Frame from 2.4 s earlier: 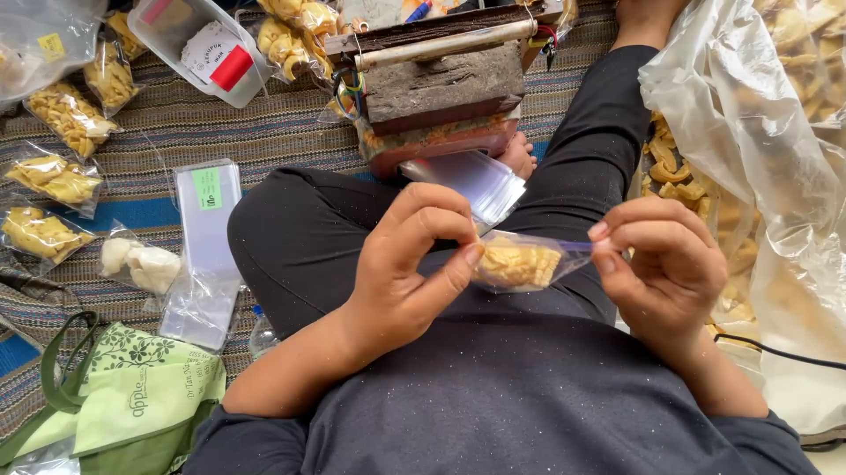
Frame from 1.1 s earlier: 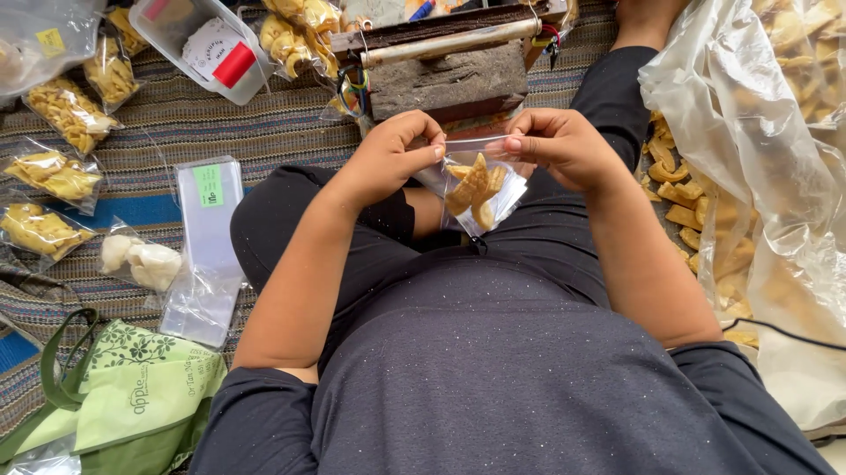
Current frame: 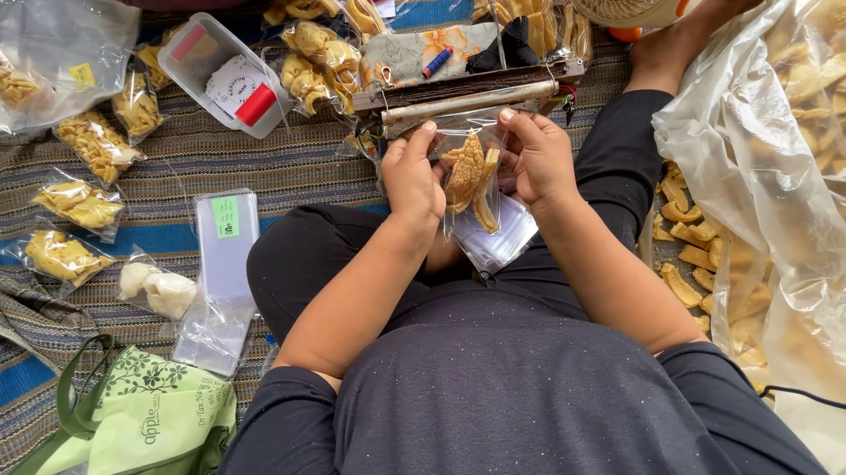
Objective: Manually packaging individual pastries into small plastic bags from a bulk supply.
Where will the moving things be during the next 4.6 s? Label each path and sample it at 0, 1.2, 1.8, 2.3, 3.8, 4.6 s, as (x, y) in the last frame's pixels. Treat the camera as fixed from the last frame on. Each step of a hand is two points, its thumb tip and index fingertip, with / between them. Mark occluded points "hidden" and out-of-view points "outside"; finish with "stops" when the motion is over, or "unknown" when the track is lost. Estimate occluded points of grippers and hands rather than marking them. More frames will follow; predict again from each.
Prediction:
small clear bag filled with pastries: (469, 174) (470, 226) (438, 253) (477, 233) hidden hidden
left hand: (433, 126)/(428, 133) (448, 194)/(446, 198) (381, 213)/(382, 217) (357, 237)/(415, 206) (434, 214)/(426, 217) (430, 242)/(428, 227)
right hand: (503, 112)/(506, 116) (522, 191)/(522, 187) (500, 261)/(500, 244) (532, 246)/(513, 222) (529, 229)/(525, 229) (654, 209)/(648, 198)

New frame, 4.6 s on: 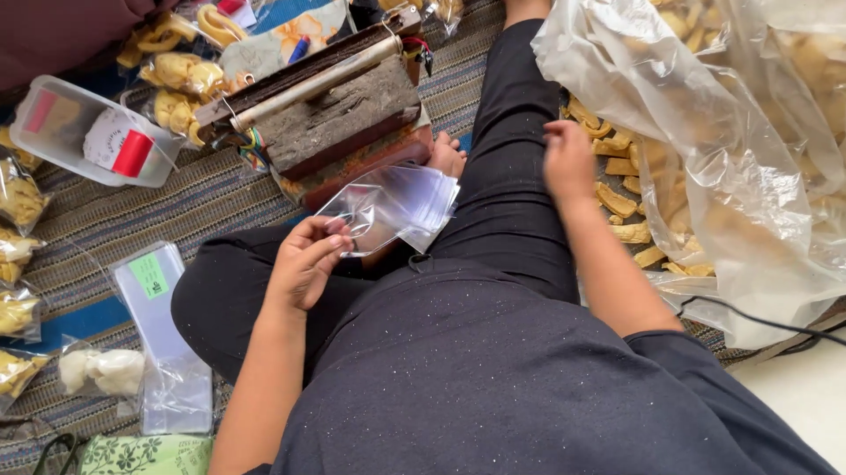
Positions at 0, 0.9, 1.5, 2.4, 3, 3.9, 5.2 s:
small clear plastic bag: (364, 218) (381, 218) (408, 208) (402, 211) (409, 220) (401, 222) (428, 202)
bunch of curved yellow pastries: hidden (563, 153) (470, 246) (423, 208) (410, 225) (402, 225) (396, 222)
curved yellow pastry strip: hidden hidden hidden hidden hidden (526, 170) (434, 197)
left hand: (342, 239)/(336, 224) (386, 254)/(417, 213) (420, 245)/(445, 193) (413, 241)/(410, 195) (413, 245)/(422, 200) (400, 240)/(413, 200) (415, 234)/(406, 199)
right hand: (556, 137)/(548, 128) (577, 157)/(590, 116) (481, 294)/(513, 266) (439, 230)/(438, 188) (432, 266)/(419, 233) (552, 173)/(554, 161) (480, 178)/(459, 171)

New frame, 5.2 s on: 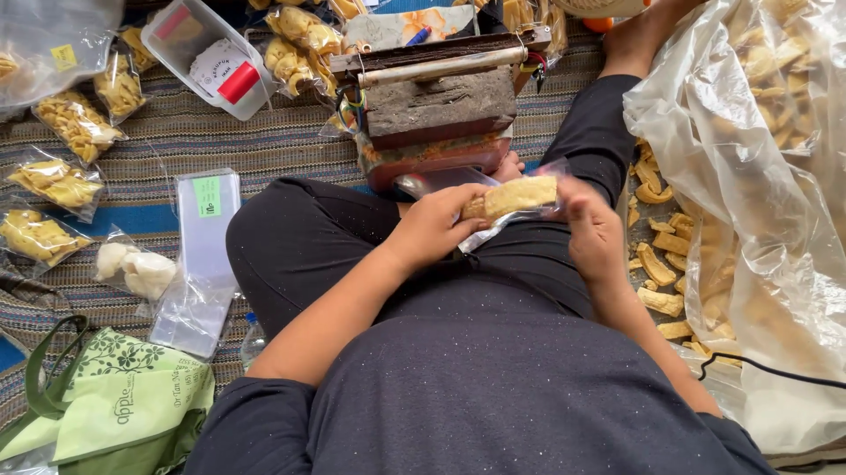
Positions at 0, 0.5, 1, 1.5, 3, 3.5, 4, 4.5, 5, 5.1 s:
small clear plastic bag: (513, 198) (504, 212) (508, 232) (491, 220) (521, 258) (489, 216) (475, 190) (459, 169) (449, 139) (449, 138)
bunch of curved yellow pastries: (476, 208) (482, 226) (505, 245) (485, 233) hidden hidden hidden (457, 195) (452, 164) (452, 163)
curved yellow pastry strip: (521, 195) (504, 172) (511, 210) (495, 212) (521, 255) (492, 213) (477, 188) (450, 150) (437, 119) (437, 117)
left hand: (489, 224)/(492, 190) (473, 261)/(492, 203) (492, 266)/(489, 185) (497, 235)/(506, 197) (469, 248)/(471, 245) (454, 179)/(463, 182) (448, 181)/(448, 186) (426, 120)/(431, 125) (404, 100)/(402, 104) (406, 97)/(404, 103)
right hand: (575, 189)/(550, 180) (546, 177)/(555, 168) (538, 193)/(528, 200) (531, 209)/(530, 215) (588, 255)/(596, 262) (543, 194)/(533, 181) (510, 181)/(517, 181) (491, 118)/(489, 124) (478, 83)/(479, 88) (478, 82)/(480, 87)

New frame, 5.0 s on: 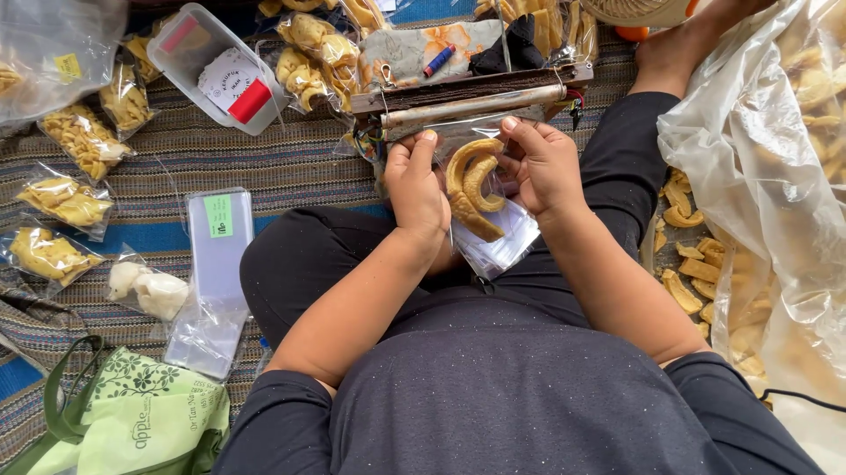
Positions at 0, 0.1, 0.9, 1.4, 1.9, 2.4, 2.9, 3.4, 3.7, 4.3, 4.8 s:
small clear plastic bag: (473, 178) (473, 177) (474, 174) (465, 219) (448, 249) hidden hidden hidden hidden hidden hidden
small clear plastic bag: hidden hidden hidden hidden hidden hidden (484, 240) (470, 244) (397, 264) (427, 276) (469, 255)
left hand: (426, 137)/(423, 140) (428, 133)/(425, 138) (427, 128)/(425, 136) (433, 193)/(431, 196) (415, 222)/(420, 229) (463, 234)/(469, 225) (487, 253)/(489, 240) (439, 244)/(433, 226) (400, 232)/(394, 234) (439, 269)/(435, 242) (466, 288)/(496, 239)
right hand: (506, 122)/(507, 125) (507, 121)/(508, 124) (508, 116)/(510, 119) (511, 192)/(508, 187) (512, 238)/(521, 238) (700, 160)/(659, 63) (488, 285)/(497, 233) (533, 221)/(532, 219) (527, 231)/(528, 217) (672, 227)/(680, 202) (662, 245)/(676, 225)

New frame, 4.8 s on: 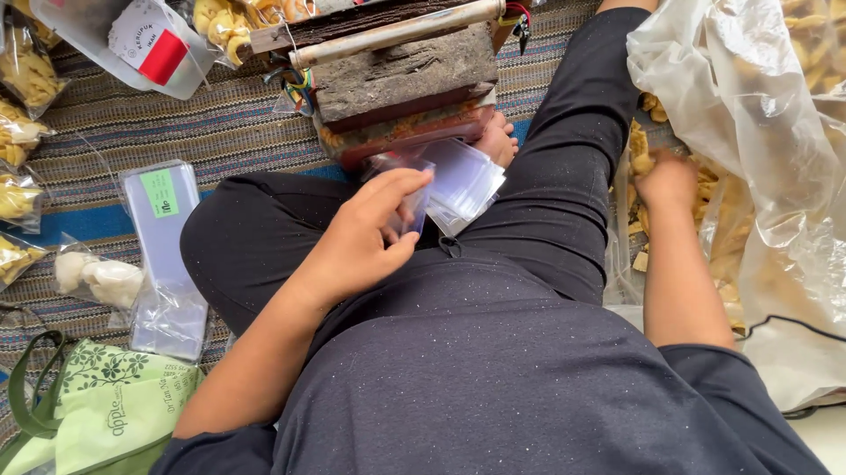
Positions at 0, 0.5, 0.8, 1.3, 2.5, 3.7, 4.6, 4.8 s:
small clear plastic bag: (407, 201) (461, 195) (442, 196) (440, 200) (443, 201) (405, 232) (470, 183) (472, 180)
knobbly yellow pastry piece: hidden (600, 221) (515, 223) (494, 213) hidden (402, 232) (461, 187) (464, 181)
long yellow pastry strip: hidden hidden hidden hidden (545, 171) hidden (534, 182) (506, 195)
left hand: (409, 238)/(434, 178) (460, 232)/(495, 187) (443, 229)/(469, 190) (455, 230)/(466, 188) (447, 228)/(469, 183) (392, 253)/(420, 212) (469, 206)/(497, 154) (459, 206)/(483, 140)
right hand: (637, 176)/(651, 152) (617, 270)/(617, 233) (529, 238)/(562, 232) (489, 213)/(502, 194) (625, 197)/(644, 223) (401, 137)/(389, 133) (561, 202)/(606, 165) (525, 202)/(532, 187)

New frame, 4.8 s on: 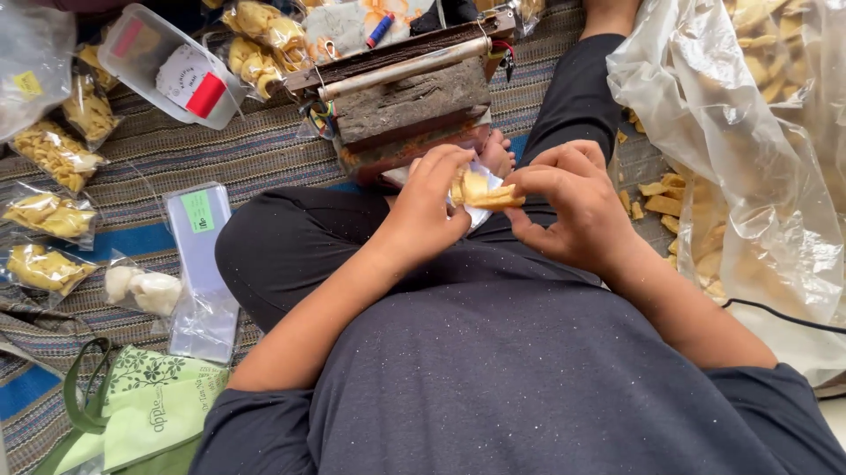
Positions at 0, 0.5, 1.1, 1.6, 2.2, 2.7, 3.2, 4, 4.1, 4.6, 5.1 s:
small clear plastic bag: (468, 187) (467, 194) (467, 185) (463, 169) (474, 176) (485, 186) (466, 181) (497, 208) (499, 218) (451, 189) (446, 165)
knobbly yellow pastry piece: (461, 189) (453, 199) (443, 211) (444, 197) (455, 196) (462, 204) hidden hidden hidden hidden hidden
long yellow pastry strip: (494, 197) (466, 205) (473, 189) (463, 175) (475, 176) (486, 186) (464, 181) (490, 200) (494, 208) (458, 186) (450, 163)
short yellow pastry piece: hidden hidden hidden hidden hidden (534, 140) (448, 191) (480, 211) (486, 222) (441, 192) (435, 167)
left hand: (458, 210)/(476, 154) (467, 188)/(447, 123) (475, 234)/(470, 191) (472, 213)/(466, 170) (477, 215)/(473, 169) (486, 224)/(486, 175) (470, 220)/(464, 170) (460, 217)/(458, 207) (463, 219)/(455, 213) (425, 166)/(427, 164) (413, 166)/(415, 158)
right hand: (511, 202)/(514, 189) (487, 198)/(496, 198) (667, 119)/(674, 103) (637, 204)/(644, 191) (629, 192)/(642, 179) (525, 151)/(554, 129) (493, 193)/(499, 163) (546, 210)/(553, 204) (556, 218)/(564, 218) (504, 174)/(499, 168) (476, 160)/(482, 154)

